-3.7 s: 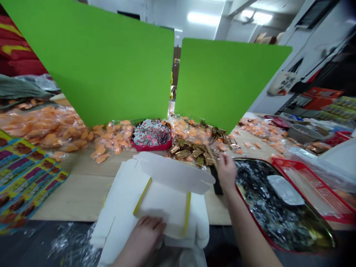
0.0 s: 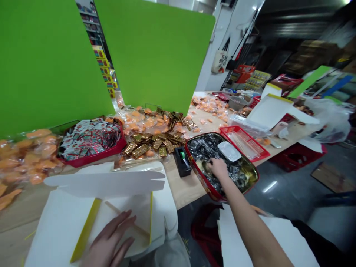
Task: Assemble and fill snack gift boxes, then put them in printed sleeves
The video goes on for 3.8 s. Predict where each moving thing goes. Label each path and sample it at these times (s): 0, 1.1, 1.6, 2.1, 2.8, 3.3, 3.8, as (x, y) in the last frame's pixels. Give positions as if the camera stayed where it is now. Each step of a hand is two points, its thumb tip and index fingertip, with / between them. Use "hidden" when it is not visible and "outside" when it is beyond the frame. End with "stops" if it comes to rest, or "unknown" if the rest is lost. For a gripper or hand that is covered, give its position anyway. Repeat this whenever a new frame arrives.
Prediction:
yellow printed snack box with white interior: (116, 219) (123, 212) stops
small black wrapped disc: hidden (115, 224) (129, 227) (142, 230) stops
small foil tray: (229, 151) hidden (129, 216) (110, 226) stops
gold foil packet: hidden hidden hidden hidden (158, 210) (133, 218) (110, 226)
left hand: (130, 239)/(137, 220) (108, 218)/(111, 216) unknown

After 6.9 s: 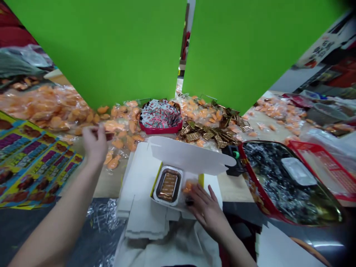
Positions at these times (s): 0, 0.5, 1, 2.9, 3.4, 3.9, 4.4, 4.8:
yellow printed snack box with white interior: (179, 183) (179, 183) (179, 183) (179, 183) (179, 183) (179, 182) (180, 199) (184, 179)
wrapped orange wing-shaped candy: (189, 188) (187, 206) (188, 187) hidden (189, 187) (189, 187) hidden hidden
wrapped orange drumstick-shaped candy: (113, 162) (113, 162) (116, 155) (170, 185) (170, 185) (170, 185) hidden hidden
small red and white sachet: hidden hidden hidden hidden (151, 170) (181, 184) hidden hidden
left hand: (103, 128)/(102, 127) (138, 173)/(139, 173) (117, 157)/(117, 153) (152, 116)/(151, 114) (144, 158)/(149, 160) (162, 153)/(159, 147) (155, 210)/(163, 194) (170, 192)/(170, 169)
right hand: (191, 205)/(187, 192) (192, 198)/(190, 185) (193, 190)/(192, 180) unknown

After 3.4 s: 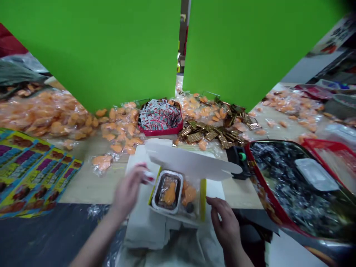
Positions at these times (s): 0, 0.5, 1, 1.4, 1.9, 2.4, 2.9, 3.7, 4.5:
yellow printed snack box with white interior: (179, 191) (180, 189) (182, 205) (185, 185) (186, 182) (186, 183) (185, 187) (181, 179) (181, 180)
small red and white sachet: (147, 177) (181, 191) hidden hidden hidden hidden hidden hidden hidden
left hand: (139, 164)/(145, 166) (159, 157)/(156, 151) (154, 217)/(163, 200) (167, 202)/(169, 174) (170, 185)/(166, 169) (159, 165)/(159, 163) (157, 200)/(165, 182) (171, 189)/(181, 173) (174, 188)/(177, 174)
right hand: (212, 205)/(206, 197) (224, 173)/(223, 170) (207, 229)/(208, 207) (211, 200)/(209, 183) (218, 166)/(216, 173) (211, 192)/(210, 178) (213, 197)/(213, 176) (238, 172)/(254, 167) (253, 186)/(252, 191)

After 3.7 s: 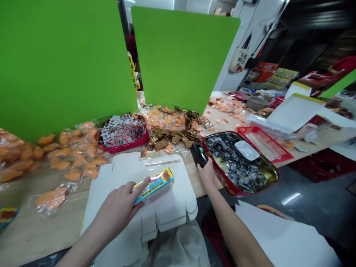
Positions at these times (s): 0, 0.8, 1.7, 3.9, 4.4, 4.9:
yellow printed snack box with white interior: (151, 188) (152, 188) (144, 195) (11, 259) (2, 238) (9, 233)
white and yellow foldable box blank: hidden hidden hidden (127, 202) (127, 202) (135, 201)
left hand: (139, 199)/(147, 180) (141, 198)/(145, 183) (134, 212)/(146, 200) outside (66, 196)/(54, 188) (98, 182)/(97, 174)
right hand: (199, 165)/(209, 158) (210, 173)/(211, 177) (150, 199)/(159, 179) unknown

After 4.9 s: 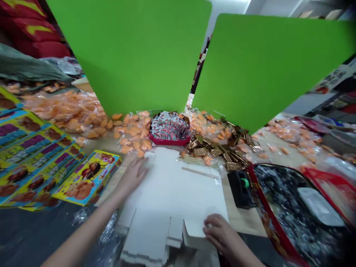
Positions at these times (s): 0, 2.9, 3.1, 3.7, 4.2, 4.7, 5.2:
white and yellow foldable box blank: (175, 200) (190, 210) (186, 217) (183, 205) (186, 206) (185, 209) (187, 205)
left hand: (145, 166)/(145, 157) (173, 177)/(171, 173) (175, 177)/(172, 173) (172, 175)/(173, 169) (164, 218)/(167, 213) (169, 260)/(176, 239) (176, 238)/(179, 228)

